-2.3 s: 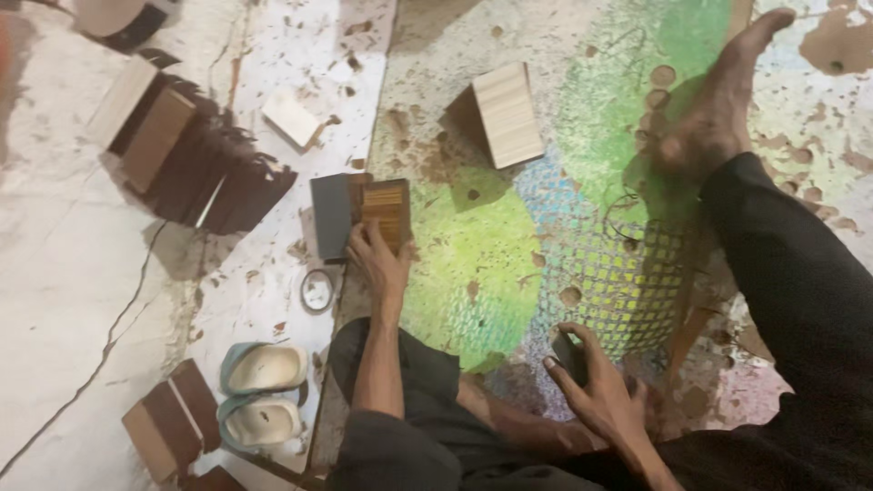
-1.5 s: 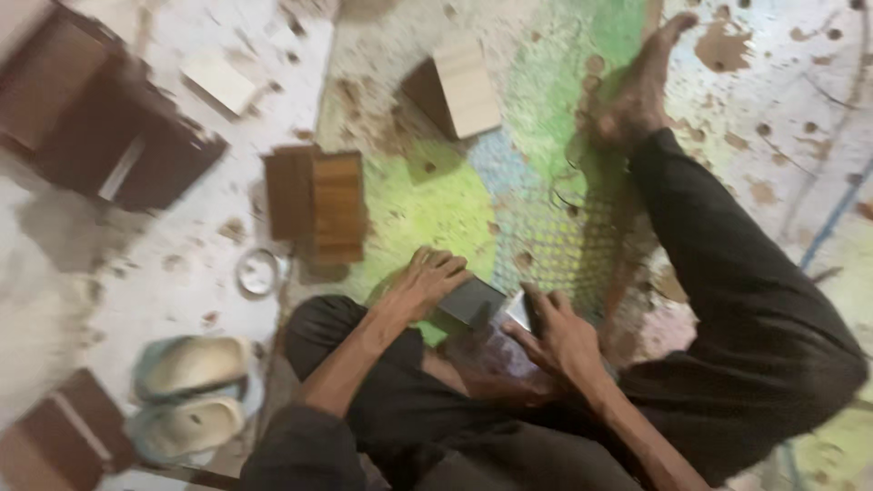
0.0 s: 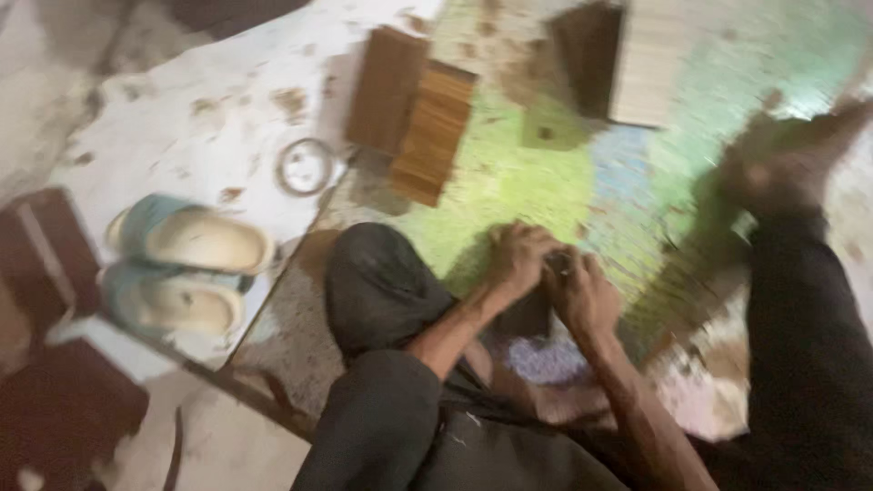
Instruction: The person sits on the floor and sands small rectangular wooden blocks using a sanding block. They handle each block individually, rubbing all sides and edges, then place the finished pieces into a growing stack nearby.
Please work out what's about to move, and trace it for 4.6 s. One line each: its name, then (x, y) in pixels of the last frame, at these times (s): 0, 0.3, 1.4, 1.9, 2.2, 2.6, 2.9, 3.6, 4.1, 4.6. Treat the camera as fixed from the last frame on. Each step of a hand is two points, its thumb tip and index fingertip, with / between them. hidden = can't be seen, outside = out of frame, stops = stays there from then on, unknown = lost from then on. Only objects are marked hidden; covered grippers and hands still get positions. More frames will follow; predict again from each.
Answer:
gray rectangular wooden block: (525, 297) (531, 297) (516, 320) (514, 296) (511, 289) (506, 281) (524, 275) (532, 280) (544, 289) (512, 307)
dark slotted metal scraper blade: (562, 273) (572, 273) (587, 296) (604, 336) (621, 305) (607, 321) (604, 263) (586, 308) (592, 263) (592, 308)
left hand: (542, 257)/(561, 248) (571, 262)/(572, 235) (567, 288)/(565, 282) (559, 278)/(568, 265) (560, 269)/(561, 260) (557, 274)/(557, 266) (554, 273)/(557, 238) (553, 237)/(555, 230) (544, 243)/(552, 218) (555, 258)/(558, 239)
right hand: (547, 272)/(570, 253) (556, 281)/(568, 252) (575, 311)/(584, 273) (559, 302)/(586, 286) (559, 288)/(576, 264) (556, 290)/(572, 274) (556, 273)/(552, 255) (543, 279)/(565, 266) (550, 251)/(559, 229) (550, 294)/(562, 277)

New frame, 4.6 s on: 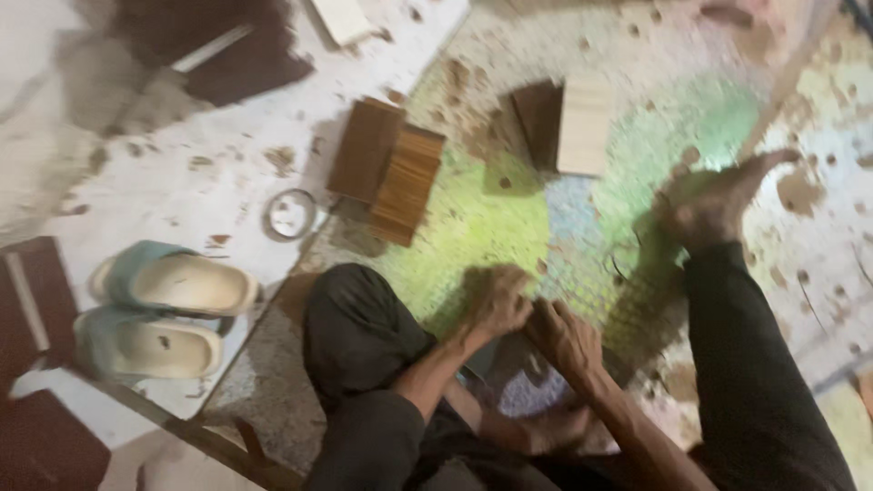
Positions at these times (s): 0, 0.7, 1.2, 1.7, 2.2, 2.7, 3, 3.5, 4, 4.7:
gray rectangular wooden block: (491, 344) (496, 328) (489, 327) (479, 338) (484, 336) (482, 332) (480, 327) (499, 291) (506, 302) (504, 308)
dark slotted metal scraper blade: (566, 341) (574, 362) (584, 340) (590, 358) (580, 346) (546, 315) (637, 301) (587, 341) (577, 366) (555, 360)
left hand: (528, 294)/(530, 277) (510, 307)/(517, 298) (527, 304)/(534, 292) (527, 342)/(526, 332) (512, 316)/(503, 311) (499, 300)/(488, 300) (548, 396)/(559, 366) (528, 276)/(544, 271) (519, 264)/(517, 248) (506, 270)/(520, 260)
right hand: (526, 329)/(536, 312) (522, 345)/(543, 327) (531, 318)/(548, 301) (531, 355)/(545, 330) (523, 347)/(531, 324) (500, 321)/(510, 323) (613, 300)/(631, 300) (562, 341)/(586, 305) (523, 341)/(552, 311) (511, 319)/(536, 305)

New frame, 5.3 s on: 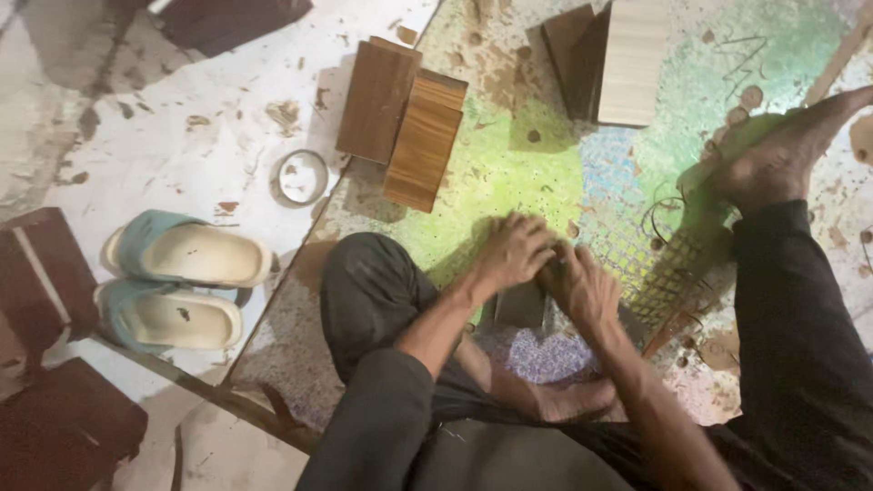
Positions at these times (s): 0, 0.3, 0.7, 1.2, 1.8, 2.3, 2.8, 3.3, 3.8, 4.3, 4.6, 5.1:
gray rectangular wooden block: (520, 286) (524, 302) (518, 300) (537, 278) (522, 284) (516, 291) (511, 289) (499, 295) (523, 291) (540, 272) stops
dark slotted metal scraper blade: (587, 296) (598, 307) (606, 260) (619, 362) (596, 329) (620, 291) (601, 290) (588, 313) (602, 351) (609, 323) (607, 355) (592, 319)
left hand: (550, 250)/(552, 238) (563, 257)/(553, 254) (500, 232)/(498, 227) (561, 266)/(546, 236) (549, 258)/(546, 241) (545, 260)/(546, 245) (542, 261)/(543, 246) (547, 271)/(545, 262) (525, 247)/(515, 232) (540, 226)/(553, 216) (525, 212)/(526, 199) (535, 235)/(544, 221)
right hand: (539, 264)/(559, 244) (548, 288)/(567, 264) (547, 280)/(551, 244) (568, 330)/(613, 302) (552, 295)/(581, 271) (554, 294)/(570, 263) (548, 272)/(565, 252) (546, 289)/(560, 274) (548, 327)/(572, 302) (570, 287)/(598, 272) (567, 327)/(595, 307) (547, 284)/(573, 274)

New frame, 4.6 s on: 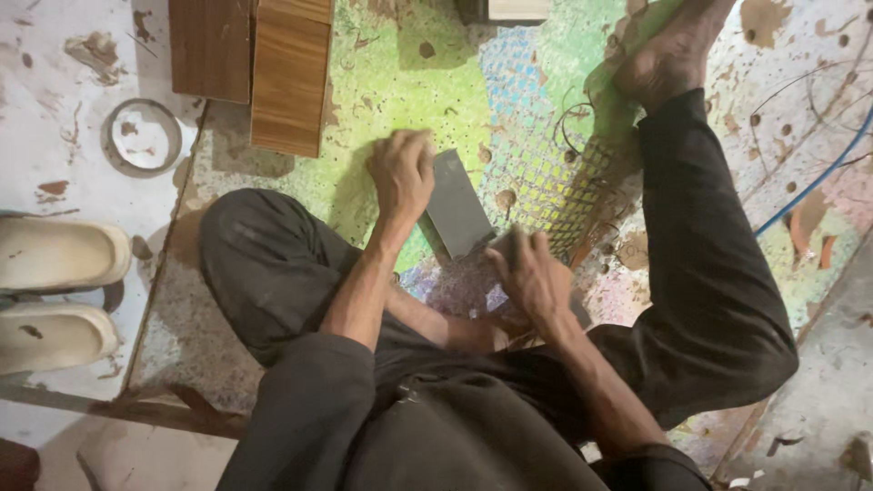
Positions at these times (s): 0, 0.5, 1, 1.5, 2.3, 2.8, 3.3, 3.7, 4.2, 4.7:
gray rectangular wooden block: (452, 205) (454, 207) (449, 213) (438, 227) (416, 208) (413, 212) (403, 219) (428, 227) (437, 210) (442, 211)
dark slotted metal scraper blade: (536, 277) (516, 244) (519, 169) (514, 253) (517, 228) (519, 225) (529, 209) (519, 270) (542, 208) (489, 278)
left hand: (432, 141)/(431, 126) (447, 165)/(454, 148) (447, 161)/(441, 147) (440, 182)/(426, 168) (461, 171)/(467, 165) (471, 208)/(462, 189) (485, 212)/(475, 219) (417, 180)/(401, 170) (416, 149)/(420, 143) (410, 166)/(414, 166)
right hand: (495, 257)/(520, 232) (468, 216)/(492, 201) (456, 180)/(468, 150) (462, 231)/(488, 205) (463, 216)/(488, 193) (469, 211)/(479, 190) (472, 213)/(475, 202) (458, 257)/(477, 232) (494, 204)/(550, 166) (448, 260)/(461, 226)

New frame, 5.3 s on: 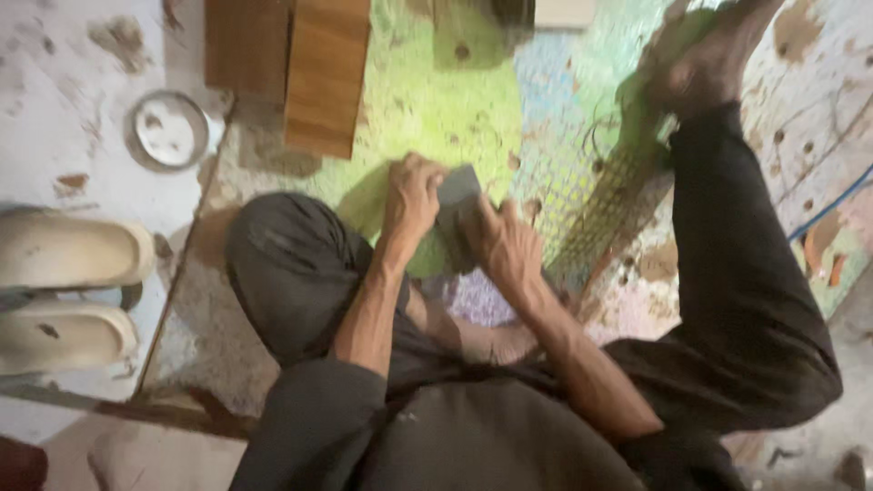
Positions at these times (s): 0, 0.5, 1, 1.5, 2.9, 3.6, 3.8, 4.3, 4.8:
gray rectangular wooden block: (458, 211) (462, 207) (540, 245) (333, 298) (245, 264) (500, 85) outside outside outside
dark slotted metal scraper blade: (505, 252) (599, 251) (676, 319) (578, 296) (542, 297) (543, 297) (537, 281) (531, 285) (546, 292)
small stack of pale wooden blocks: (563, 12) (563, 12) (563, 12) (563, 12) (563, 12) (563, 12) (563, 12) (563, 12) outside
left hand: (439, 177)/(444, 174) (466, 240)/(504, 226) (548, 255)/(511, 201) (346, 291)/(289, 238) (266, 270)/(201, 235) (447, 35)/(457, 24) outside outside outside
right hand: (471, 206)/(481, 179) (615, 193)/(609, 189) (731, 289)/(700, 290) (612, 257)/(585, 272) (570, 254)/(545, 276) outside outside outside/(733, 10) outside

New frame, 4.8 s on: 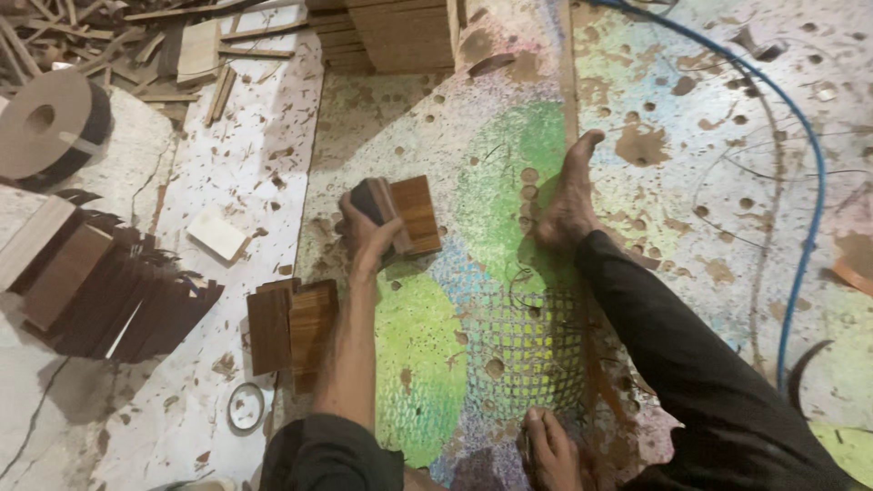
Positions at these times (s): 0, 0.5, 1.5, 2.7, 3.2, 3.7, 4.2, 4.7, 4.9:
gray rectangular wooden block: (368, 215) (367, 245) (373, 246) (375, 253) stops
dark slotted metal scraper blade: (529, 447) (533, 453) (458, 271) (546, 467) (539, 437) (528, 362) (532, 327) (539, 387) (525, 367)
brown wood-grain block: (312, 336) (312, 336) (312, 336) (391, 346) (466, 377) (478, 394) (455, 395) (448, 389) (446, 402)
left hand: (405, 224)/(342, 188) (371, 219)/(322, 210) (384, 236)/(332, 217) (378, 374)/(389, 350) (466, 340)/(459, 326) (469, 346)/(474, 332) (472, 361)/(455, 336) (461, 358)/(457, 344) (466, 363)/(464, 350)
right hand: (604, 129)/(541, 152) (598, 135)/(581, 175) (408, 235)/(426, 209) (510, 466)/(515, 426) (483, 426)/(512, 380) (479, 357)/(493, 330) (493, 362)/(479, 339) (491, 394)/(497, 361) (479, 376)/(482, 345)

